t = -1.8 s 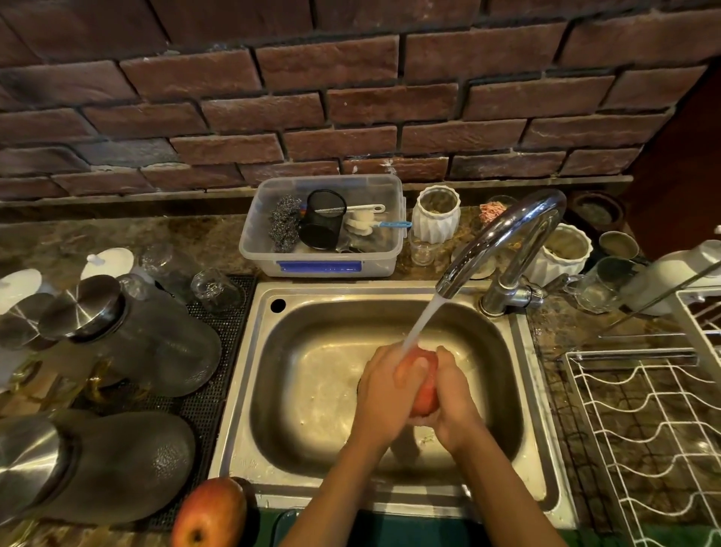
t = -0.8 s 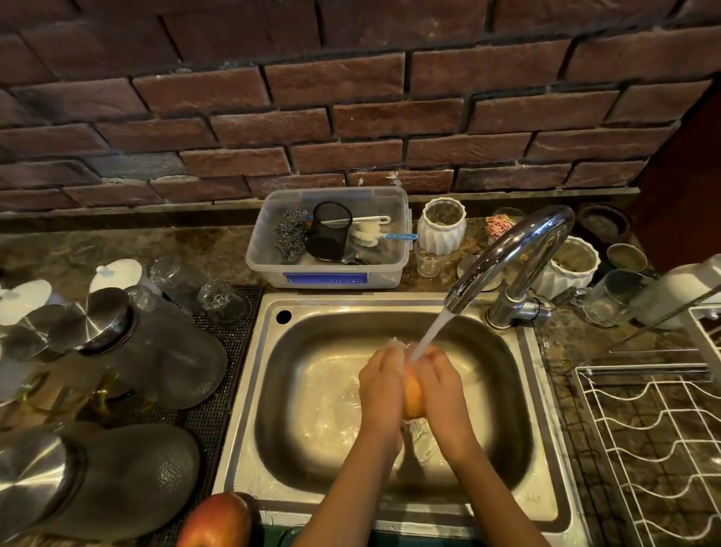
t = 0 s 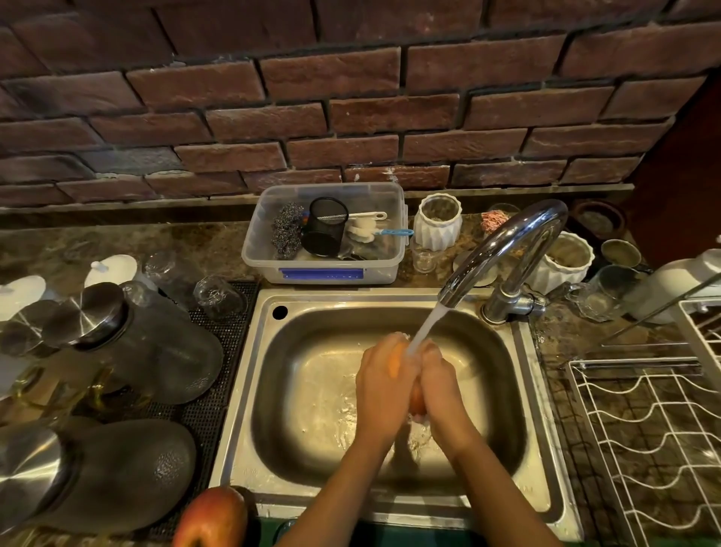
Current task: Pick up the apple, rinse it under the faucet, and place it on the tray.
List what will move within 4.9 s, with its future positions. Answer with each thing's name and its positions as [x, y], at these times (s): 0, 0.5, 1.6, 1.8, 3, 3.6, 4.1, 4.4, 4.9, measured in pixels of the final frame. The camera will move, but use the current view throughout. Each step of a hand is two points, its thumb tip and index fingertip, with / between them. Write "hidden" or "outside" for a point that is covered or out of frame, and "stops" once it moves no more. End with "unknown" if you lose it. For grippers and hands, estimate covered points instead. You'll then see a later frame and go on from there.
red-orange apple: [408, 381] [401, 387] [400, 369] [397, 376] [323, 515] outside outside outside outside
red apple: [211, 520] [211, 520] [211, 520] [211, 520] [211, 520] [211, 520] [211, 520] [216, 513] [234, 484]
left hand: [417, 349]/[414, 330] [389, 349]/[404, 352] [410, 359]/[388, 338] [404, 366]/[386, 346] [329, 521]/[304, 481] outside outside outside/[173, 514] [264, 512]/[200, 476]
right hand: [423, 344]/[400, 357] [401, 348]/[390, 352] [448, 353]/[430, 353] [497, 456]/[504, 423] outside/[520, 491] outside/[521, 499] outside/[517, 496] [507, 544]/[512, 494] [495, 541]/[505, 487]

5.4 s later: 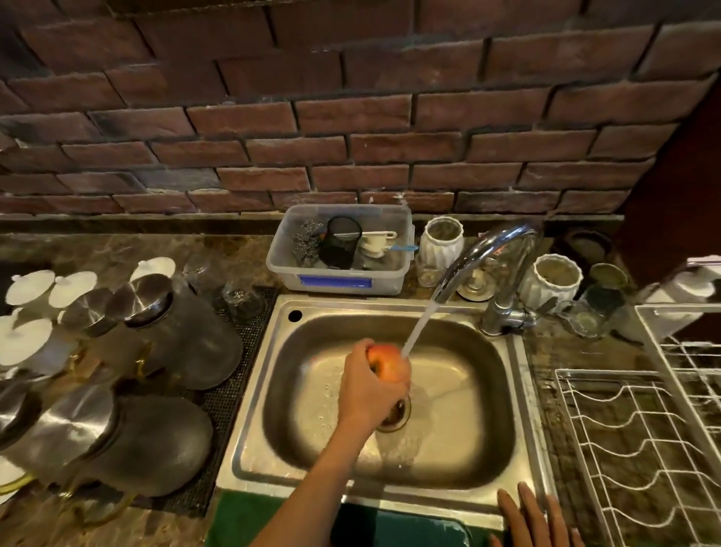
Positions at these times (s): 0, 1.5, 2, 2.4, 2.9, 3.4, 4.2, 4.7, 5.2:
red apple: [386, 367] [397, 375] [404, 377] [398, 369] [408, 376] [401, 358] [399, 361] [404, 361] [410, 359]
left hand: [414, 375]/[375, 336] [394, 337]/[399, 338] [405, 343]/[397, 331] [386, 333]/[397, 331] [404, 346]/[404, 332] [385, 329]/[399, 336] [382, 329]/[399, 346] [434, 381]/[396, 333] [434, 365]/[405, 338]
right hand: [495, 520]/[503, 489] [399, 343]/[398, 327] [418, 337]/[404, 345] [401, 332]/[399, 324] [415, 338]/[400, 340] [393, 339]/[402, 314] [390, 358]/[394, 327] [428, 323]/[418, 344] [449, 370]/[442, 351]

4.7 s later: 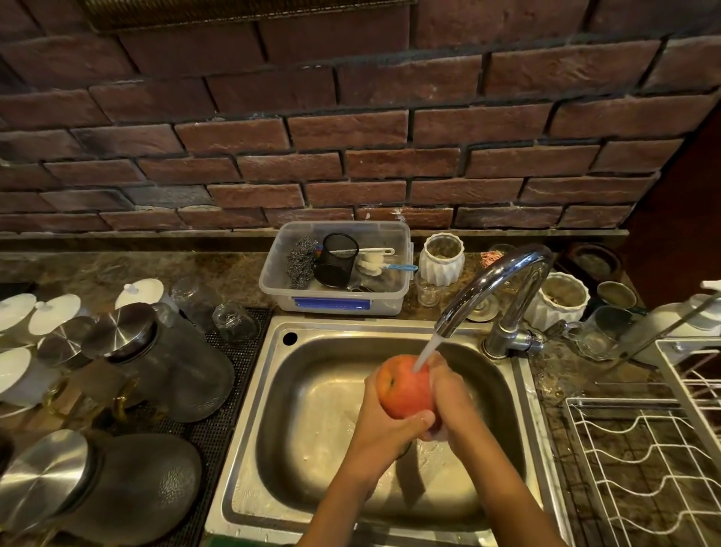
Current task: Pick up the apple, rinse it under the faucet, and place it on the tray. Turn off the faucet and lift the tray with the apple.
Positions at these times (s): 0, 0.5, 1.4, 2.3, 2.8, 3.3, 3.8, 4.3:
red apple: [406, 387] [412, 387] [395, 409] outside outside outside outside outside
left hand: [439, 419]/[397, 363] [440, 403]/[406, 368] [409, 425]/[393, 409] outside outside outside [318, 508]/[303, 472] [311, 516]/[314, 502]
right hand: [430, 351]/[420, 374] [455, 406]/[447, 384] outside/[511, 540] outside/[519, 545] outside/[518, 546] outside/[518, 544] outside/[515, 535] outside

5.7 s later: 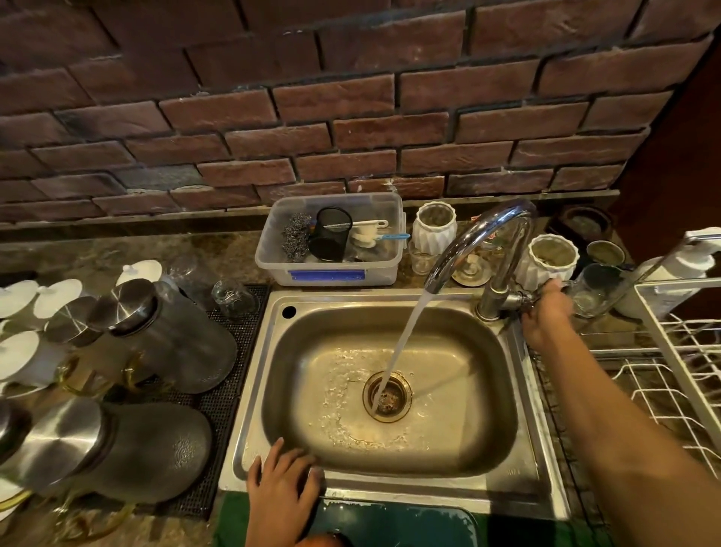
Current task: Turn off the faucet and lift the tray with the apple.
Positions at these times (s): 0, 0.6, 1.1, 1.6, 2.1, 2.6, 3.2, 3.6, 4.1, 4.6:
red-orange apple: [320, 541] [320, 541] [320, 541] [320, 541] outside outside outside [320, 539] [313, 498] [284, 376]
red apple: outside outside outside outside outside outside outside outside [438, 489] [452, 373]
dark green tray: [385, 526] [385, 526] [385, 526] [385, 526] [381, 544] [383, 540] [386, 538] [382, 526] [387, 465] [378, 362]
left hand: [316, 473]/[319, 469] [315, 474]/[318, 471] [310, 483]/[304, 480] [284, 532]/[277, 521] outside outside outside outside/[285, 546] [285, 517]/[282, 522] [234, 393]/[242, 384]
right hand: [550, 277]/[538, 281] [544, 279]/[534, 284] [512, 406]/[521, 389] [479, 525]/[497, 505] outside outside outside outside [453, 506]/[496, 471] [490, 360]/[517, 350]

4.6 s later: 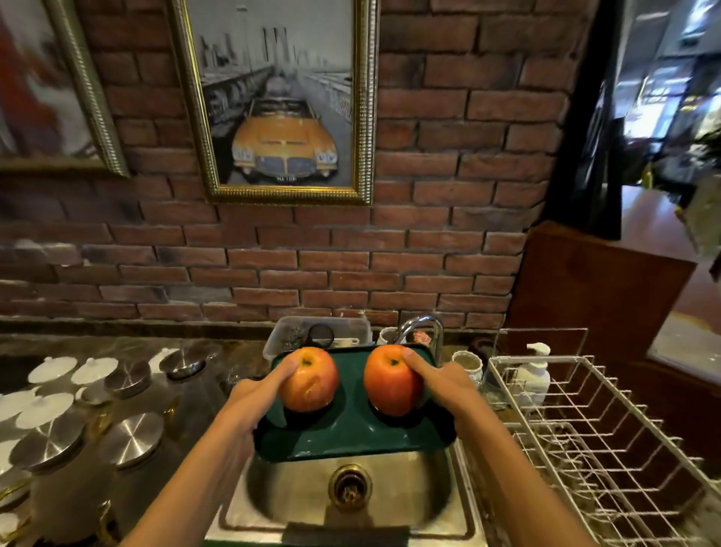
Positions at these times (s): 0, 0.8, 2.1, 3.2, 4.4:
red-orange apple: [308, 379] [332, 356] [495, 354] [500, 363] [500, 361]
red apple: [393, 379] [418, 356] [561, 349] [561, 367] [562, 367]
dark green tray: [353, 403] [377, 383] [530, 377] [531, 389] [531, 389]
left hand: [300, 358]/[282, 385] [326, 333]/[307, 358] [532, 333]/[469, 354] [534, 341]/[485, 366] [524, 335]/[480, 361]
right hand: [403, 348]/[423, 370] [438, 322]/[457, 340] [628, 318]/[619, 338] [617, 338]/[615, 359] [616, 336]/[613, 360]

